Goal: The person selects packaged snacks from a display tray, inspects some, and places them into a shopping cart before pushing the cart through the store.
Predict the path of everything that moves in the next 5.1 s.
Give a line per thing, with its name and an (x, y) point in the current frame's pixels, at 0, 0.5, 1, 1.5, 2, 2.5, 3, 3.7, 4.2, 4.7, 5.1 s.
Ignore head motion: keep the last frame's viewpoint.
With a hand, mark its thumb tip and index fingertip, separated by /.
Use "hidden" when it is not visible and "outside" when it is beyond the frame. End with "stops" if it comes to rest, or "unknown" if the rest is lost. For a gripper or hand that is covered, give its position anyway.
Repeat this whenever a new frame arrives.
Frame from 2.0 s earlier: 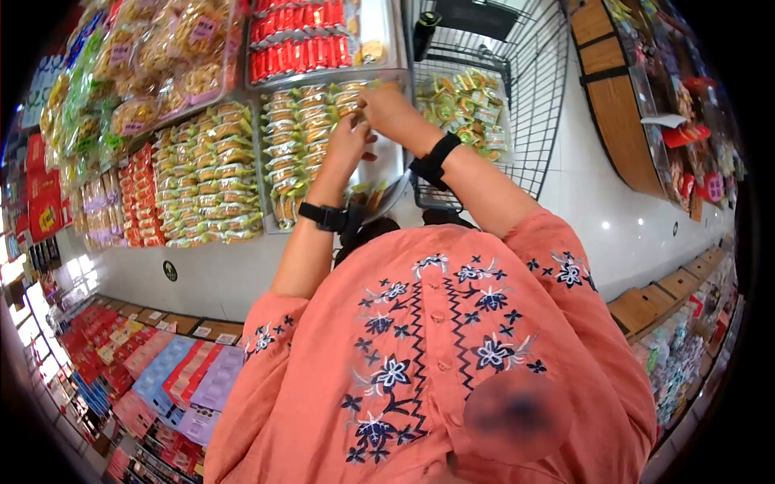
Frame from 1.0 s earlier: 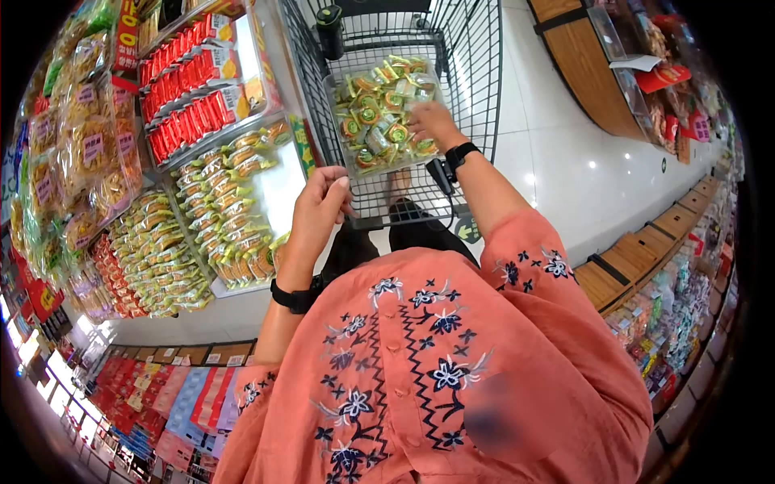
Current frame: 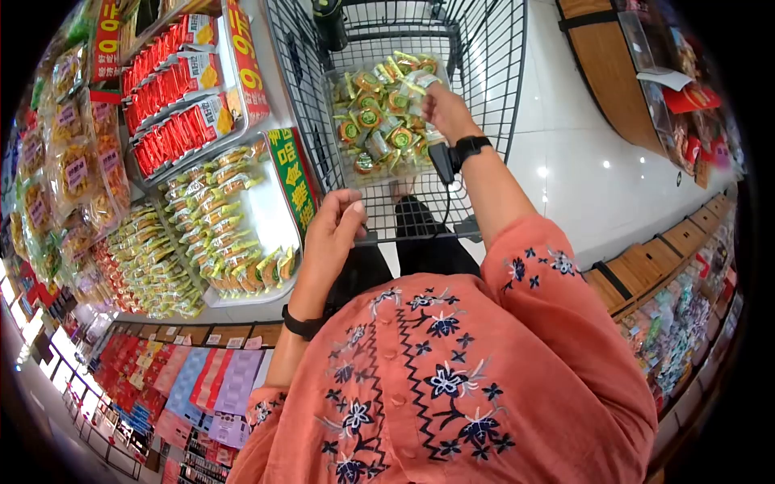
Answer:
round cake in green-edged wrapper: (420, 85) (337, 183) (245, 233) (234, 240) (244, 235) (240, 206) (242, 201) stops
left hand: (360, 206)/(360, 198) (322, 211)/(312, 175) (227, 256)/(247, 236) (217, 266)/(225, 243) (241, 249)/(227, 225) (234, 222)/(223, 208) (228, 215)/(219, 204) (246, 233)/(234, 216) (249, 233)/(238, 218) (253, 234)/(258, 225) (292, 226)/(296, 217)
right hand: (428, 86)/(425, 92) (354, 193)/(364, 204) (260, 237)/(266, 218) (238, 251)/(246, 241) (252, 244)/(258, 211) (246, 222)/(254, 204) (244, 211)/(250, 202) (244, 209)/(244, 208) (246, 210)/(259, 186) (301, 174)/(306, 170) (376, 106)/(374, 109)

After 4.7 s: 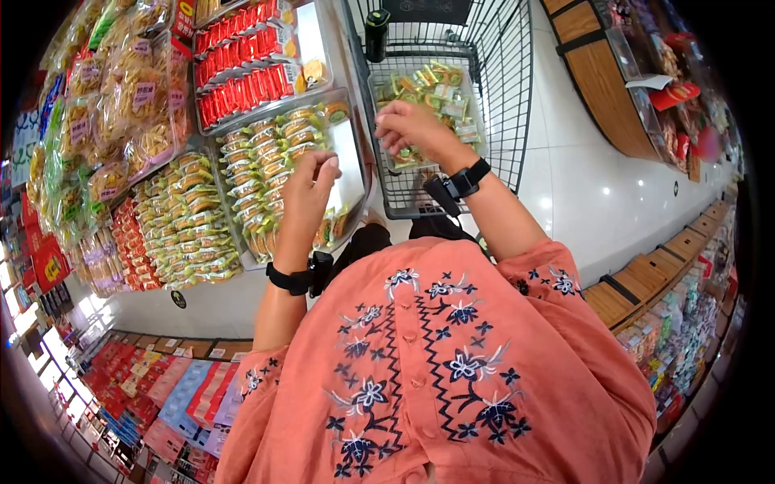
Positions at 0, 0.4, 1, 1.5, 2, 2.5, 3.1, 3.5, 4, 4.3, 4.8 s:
round cake in green-edged wrapper: hidden hidden (410, 89) (414, 72) (373, 115) (324, 162) (316, 172) (317, 160) stops
left hand: (334, 159)/(335, 158) (369, 158)/(370, 156) (375, 154)/(375, 155) (375, 135)/(376, 134) (351, 122)/(358, 116) (302, 165)/(312, 156) (306, 193)/(295, 172) (303, 177)/(301, 159) (298, 174)/(294, 162) (298, 174)/(293, 161) (307, 175)/(297, 160)
right hand: (379, 119)/(378, 123) (422, 96)/(418, 100) (415, 87)/(413, 94) (430, 78)/(428, 82) (400, 123)/(404, 127) (343, 169)/(347, 170) (331, 190)/(336, 183) (324, 180)/(328, 161) (314, 179)/(320, 166) (313, 180)/(319, 163) (320, 181)/(323, 164)

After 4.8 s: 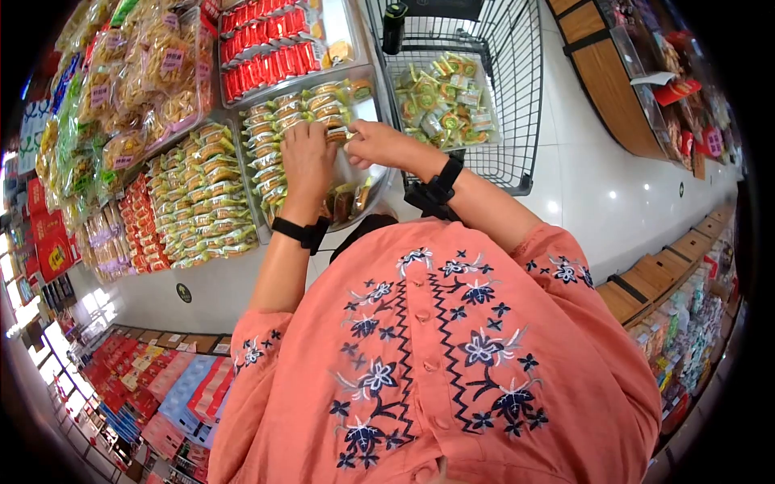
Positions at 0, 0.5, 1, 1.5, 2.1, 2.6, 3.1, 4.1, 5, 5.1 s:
round cake in green-edged wrapper: hidden hidden hidden (413, 79) (422, 64) (387, 94) (338, 139) (332, 151) stops
left hand: (332, 145)/(324, 129) (355, 135)/(347, 131) (388, 130)/(383, 128) (384, 136)/(380, 134) (381, 128)/(376, 124) (379, 104)/(379, 92) (320, 146)/(339, 135) (306, 171)/(297, 159) (331, 173)/(326, 152) (331, 173)/(325, 152)
right hand: (346, 148)/(348, 136) (415, 95)/(410, 101) (425, 90)/(426, 93) (413, 83)/(419, 77) (429, 72)/(432, 73) (406, 126)/(409, 116) (373, 122)/(367, 102) (348, 155)/(346, 142) (346, 149)/(337, 134) (343, 147)/(333, 133)

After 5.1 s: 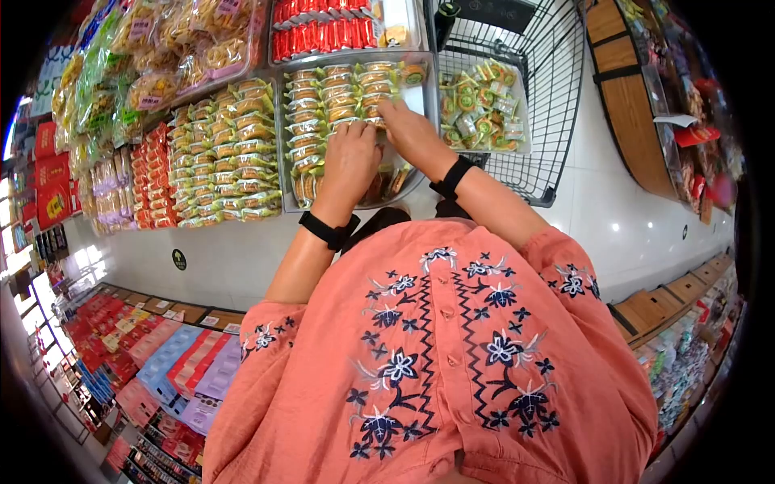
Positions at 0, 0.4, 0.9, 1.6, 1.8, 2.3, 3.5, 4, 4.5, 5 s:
round cake in green-edged wrapper: hidden hidden hidden hidden hidden (444, 101) (465, 99) (398, 127) (380, 138) (377, 138)
left hand: (375, 149)/(373, 127) (377, 148)/(375, 126) (384, 150)/(384, 135) (424, 127)/(421, 122) (426, 128)/(423, 121) (424, 136)/(420, 130) (429, 109)/(431, 105) (341, 137)/(343, 134) (365, 152)/(362, 145) (387, 163)/(379, 145)
right hand: (391, 126)/(384, 110) (397, 124)/(398, 109) (397, 127)/(395, 110) (481, 112)/(480, 108) (466, 114)/(466, 100) (450, 107)/(439, 92) (487, 99)/(484, 105) (414, 131)/(418, 120) (393, 144)/(392, 129) (391, 144)/(396, 130)

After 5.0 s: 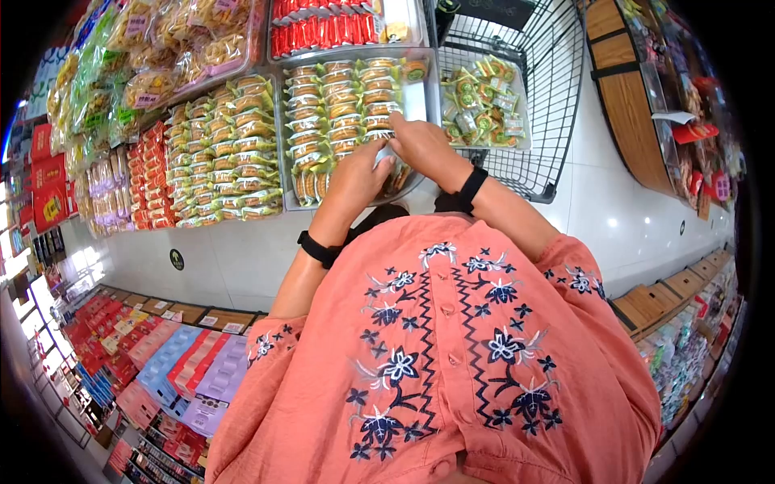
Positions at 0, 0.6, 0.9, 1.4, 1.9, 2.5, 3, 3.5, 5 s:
round cake in green-edged wrapper: hidden hidden hidden hidden hidden hidden hidden (478, 116) (388, 116)
left hand: (390, 160)/(382, 142) (394, 155)/(384, 142) (393, 154)/(383, 144) (397, 151)/(388, 151) (394, 147)/(386, 144) (408, 141)/(402, 148) (461, 129)/(459, 133) (463, 134)/(460, 138) (373, 117)/(373, 104)
right hand: (393, 140)/(399, 126) (397, 133)/(398, 124) (397, 132)/(396, 126) (400, 130)/(399, 125) (422, 114)/(419, 112) (483, 92)/(477, 92) (478, 105)/(481, 103) (473, 105)/(476, 112) (412, 117)/(407, 112)

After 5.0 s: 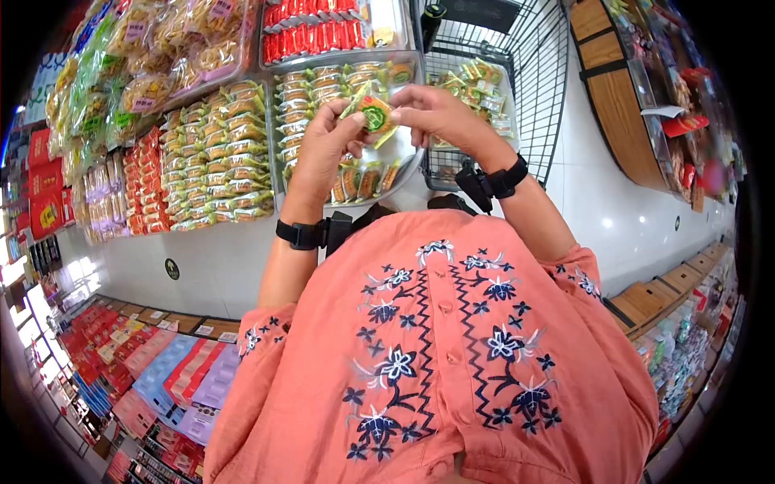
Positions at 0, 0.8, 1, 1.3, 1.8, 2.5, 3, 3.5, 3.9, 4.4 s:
round cake in green-edged wrapper: (373, 115) (372, 148) (368, 148) (368, 147) (372, 143) (376, 144) (387, 147) stops
left hand: (359, 116)/(358, 104) (349, 150)/(339, 138) (350, 155)/(340, 139) (358, 158)/(351, 139) (360, 154)/(361, 134) (366, 154)/(363, 127) (443, 140)/(438, 130) (472, 140)/(466, 132) (476, 145)/(472, 139) (469, 154)/(464, 149)
right hand: (395, 113)/(391, 110) (383, 154)/(380, 137) (380, 152)/(377, 135) (381, 150)/(378, 135) (382, 147)/(382, 133) (396, 136)/(396, 125) (501, 112)/(502, 108) (503, 133)/(501, 119) stops

